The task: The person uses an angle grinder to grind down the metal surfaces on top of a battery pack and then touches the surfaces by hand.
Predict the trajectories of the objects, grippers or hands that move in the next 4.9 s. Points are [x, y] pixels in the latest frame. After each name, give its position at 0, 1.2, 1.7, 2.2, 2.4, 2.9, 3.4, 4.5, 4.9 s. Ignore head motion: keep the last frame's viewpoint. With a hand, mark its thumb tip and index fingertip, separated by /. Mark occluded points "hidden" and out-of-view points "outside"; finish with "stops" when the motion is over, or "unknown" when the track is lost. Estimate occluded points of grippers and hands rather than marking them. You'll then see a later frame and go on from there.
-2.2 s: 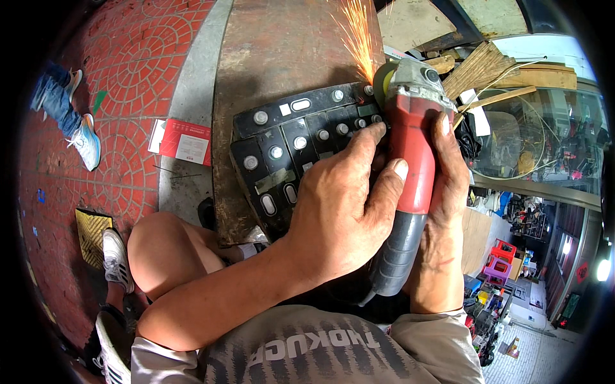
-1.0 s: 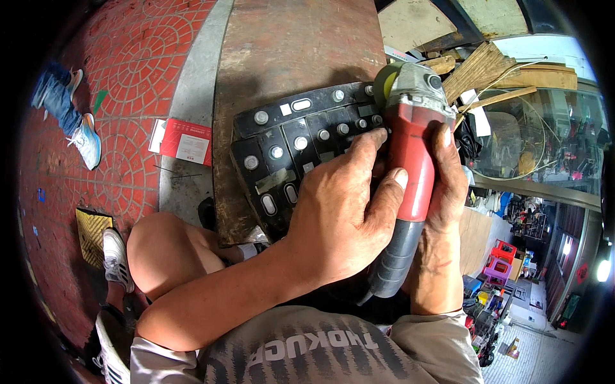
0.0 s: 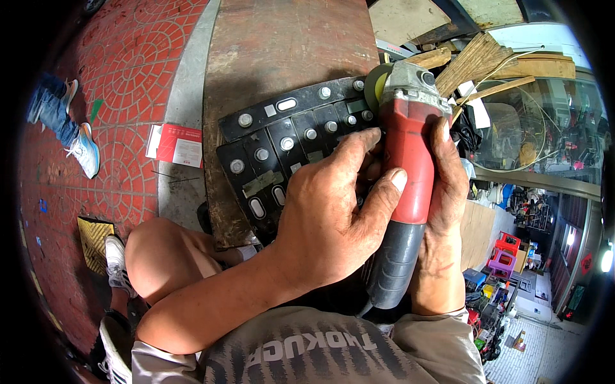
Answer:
right hand: [455, 120]/[404, 110] [451, 118]/[403, 108] [454, 119]/[404, 108] [454, 120]/[405, 110] [452, 120]/[404, 111] [450, 118]/[401, 110] [450, 118]/[403, 107] [444, 110]/[402, 100] [444, 108]/[399, 100]

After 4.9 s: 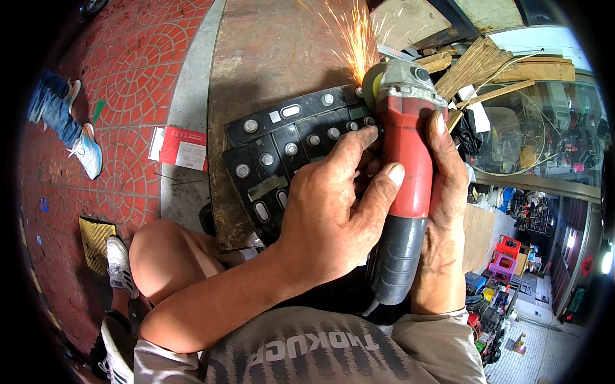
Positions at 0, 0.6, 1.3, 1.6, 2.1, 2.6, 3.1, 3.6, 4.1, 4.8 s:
red and black angle grinder: [406, 172] [408, 180] [407, 180] [406, 179] [403, 179] [474, 153] [455, 115] [412, 80] [408, 118] [441, 197]
black multi-cell battery pack: [323, 162] [323, 162] [323, 162] [323, 162] [323, 162] [323, 162] [323, 162] [323, 162] [290, 159] [288, 184]
left hand: [397, 170]/[381, 138] [392, 181]/[387, 144] [394, 180]/[384, 145] [398, 180]/[382, 146] [397, 180]/[380, 145] [388, 210]/[375, 161] [417, 207]/[416, 172] [306, 215]/[265, 210] [225, 200]/[185, 177] [437, 233]/[415, 215]
right hand: [443, 115]/[400, 106] [446, 129]/[405, 117] [431, 129]/[407, 104] [443, 126]/[404, 112] [441, 125]/[396, 115] [519, 123]/[464, 87] [475, 71]/[439, 54] [438, 43]/[397, 37] [428, 74]/[390, 71] [461, 172]/[416, 130]

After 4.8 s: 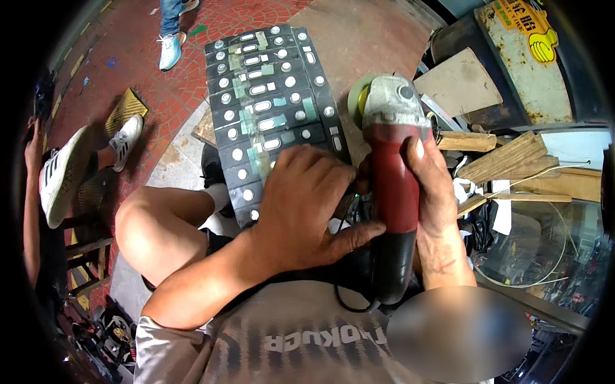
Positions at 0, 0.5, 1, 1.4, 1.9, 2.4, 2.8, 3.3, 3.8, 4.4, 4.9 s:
red and black angle grinder: [395, 182] [387, 179] [385, 180] [384, 180] [385, 181] [384, 180] stops
left hand: [376, 231]/[355, 180] [378, 226]/[346, 192] [379, 226]/[345, 193] [377, 225]/[345, 192] [377, 226]/[345, 192] [377, 227]/[345, 193] [378, 226]/[343, 194] [377, 225]/[343, 194] [378, 222]/[344, 193] [378, 217]/[352, 168] [379, 217]/[351, 166]
right hand: [415, 138]/[391, 107] [410, 142]/[383, 112] [407, 144]/[382, 110] [404, 144]/[381, 109] [405, 145]/[381, 116] [400, 143]/[380, 107] [401, 143]/[382, 105] [395, 139]/[379, 102] [398, 138]/[382, 103] [404, 127]/[394, 95] unknown

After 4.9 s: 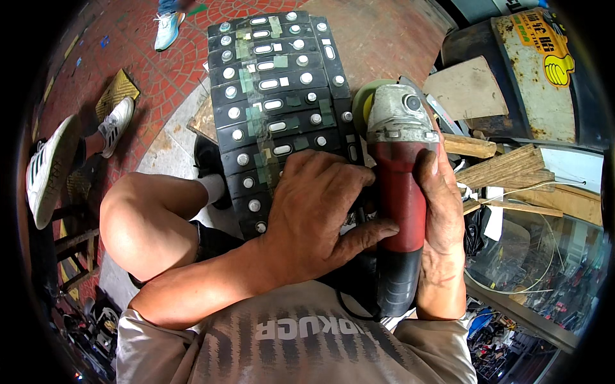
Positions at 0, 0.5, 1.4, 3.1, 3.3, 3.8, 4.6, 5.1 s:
left hand: [393, 235]/[369, 181] [391, 238]/[367, 183] [393, 236]/[371, 180] [391, 231]/[370, 175] [392, 231]/[369, 175] [391, 236]/[373, 177] [386, 251]/[386, 176] [383, 253]/[384, 176]

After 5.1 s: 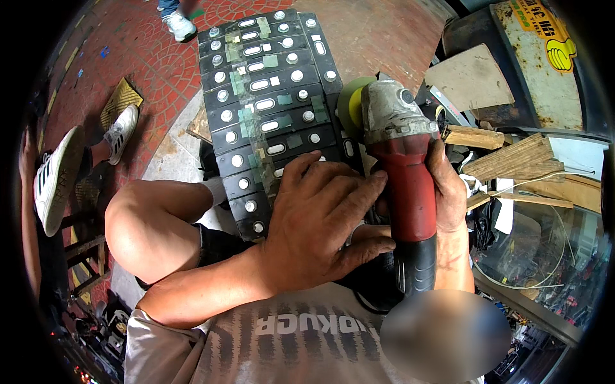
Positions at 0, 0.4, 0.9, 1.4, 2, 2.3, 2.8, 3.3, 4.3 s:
left hand: [384, 251]/[382, 171] [384, 252]/[384, 172] [384, 253]/[386, 176] [385, 251]/[390, 177] [384, 256]/[390, 180] [385, 255]/[390, 181] [383, 255]/[388, 185] [383, 257]/[387, 186] [385, 255]/[391, 181]

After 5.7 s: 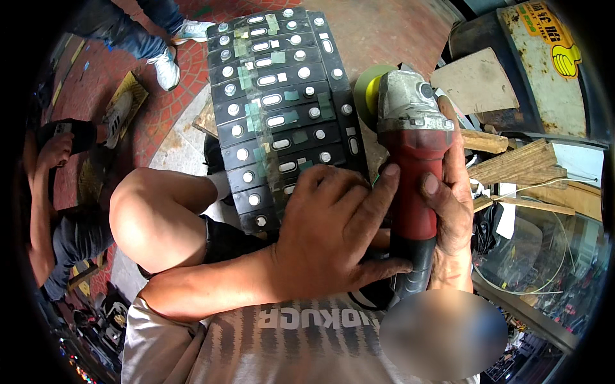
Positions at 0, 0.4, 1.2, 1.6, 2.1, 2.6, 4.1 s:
left hand: [402, 273]/[393, 167] [401, 271]/[385, 163] [398, 272]/[382, 170] stops

